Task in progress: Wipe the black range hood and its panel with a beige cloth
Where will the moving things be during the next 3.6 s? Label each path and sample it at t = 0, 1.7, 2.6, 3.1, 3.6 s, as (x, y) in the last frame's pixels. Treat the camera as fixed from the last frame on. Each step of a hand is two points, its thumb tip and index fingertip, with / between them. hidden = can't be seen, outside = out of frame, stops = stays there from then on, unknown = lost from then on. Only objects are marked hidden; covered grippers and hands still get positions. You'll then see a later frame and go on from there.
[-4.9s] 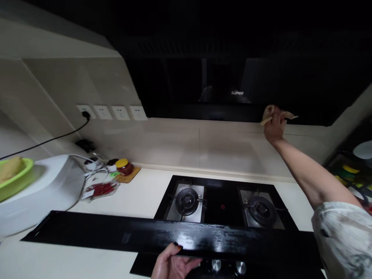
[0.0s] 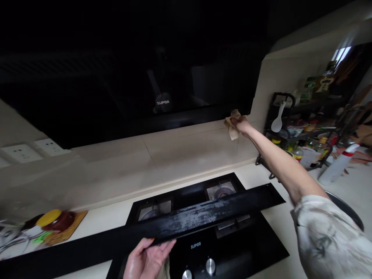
long black range hood panel: (166, 226) (165, 207) (166, 224) (171, 226) hidden
beige cloth: (234, 124) (257, 173) (240, 163) (241, 181) (225, 173)
left hand: (157, 239)/(150, 240) (151, 224)/(154, 206) (163, 237)/(168, 218) (167, 242)/(174, 224) unknown
right hand: (230, 118)/(230, 122) (255, 163)/(252, 165) (245, 171)/(241, 157) (238, 187)/(239, 171) (225, 190)/(227, 178)

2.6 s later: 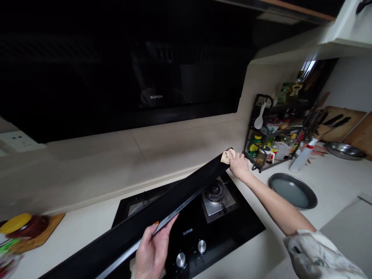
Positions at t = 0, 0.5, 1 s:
beige cloth: (227, 157) (228, 172) (214, 166)
left hand: (158, 225)/(161, 208) (162, 229)/(167, 214) unknown
right hand: (232, 163)/(229, 151) (225, 178)/(226, 164) (214, 181)/(215, 170)

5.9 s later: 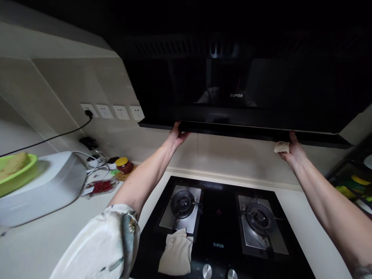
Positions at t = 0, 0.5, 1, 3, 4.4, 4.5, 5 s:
long black range hood panel: (235, 133) (219, 129) (222, 129) (235, 130) stops
beige cloth: hidden hidden (279, 143) (281, 177) (217, 209) (222, 209) (232, 211)
left hand: (181, 121)/(181, 122) (181, 121)/(183, 120) (180, 119)/(183, 119) (187, 135)/(188, 137) (212, 190)/(209, 188) (211, 194)/(208, 191) (216, 191)/(209, 193)

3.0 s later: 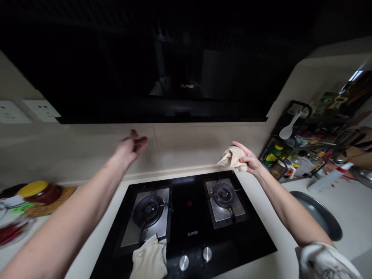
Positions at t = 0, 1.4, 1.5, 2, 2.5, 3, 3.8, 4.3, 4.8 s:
beige cloth: (233, 158) (183, 204) (188, 201) (197, 200) (191, 201) (179, 207) (196, 207) (203, 208) (200, 221)
left hand: (138, 135)/(140, 136) (175, 187)/(171, 186) (174, 192)/(171, 189) (178, 187)/(173, 192) (192, 184)/(190, 193) (181, 187)/(182, 188) (194, 210)/(194, 200) (204, 253)/(210, 240) (184, 217)/(184, 215)
right hand: (239, 161)/(232, 143) (206, 190)/(205, 190) (213, 184)/(210, 184) (219, 177)/(219, 178) (190, 205)/(184, 199) (187, 225)/(192, 185) (199, 210)/(194, 203) (209, 209)/(205, 195) (202, 208)/(199, 204)

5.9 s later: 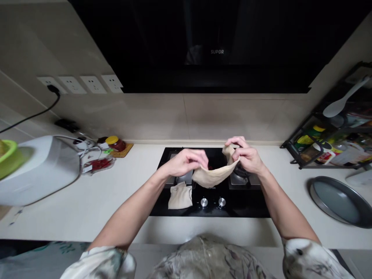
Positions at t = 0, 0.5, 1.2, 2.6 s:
beige cloth: (215, 173) (215, 163) (210, 171) (202, 174)
left hand: (208, 165)/(207, 169) (210, 140)/(207, 143) (201, 149)/(200, 147) (189, 155)/(189, 166)
right hand: (228, 155)/(232, 163) (214, 145)/(208, 146) (217, 168)/(213, 162) (221, 169)/(222, 166)

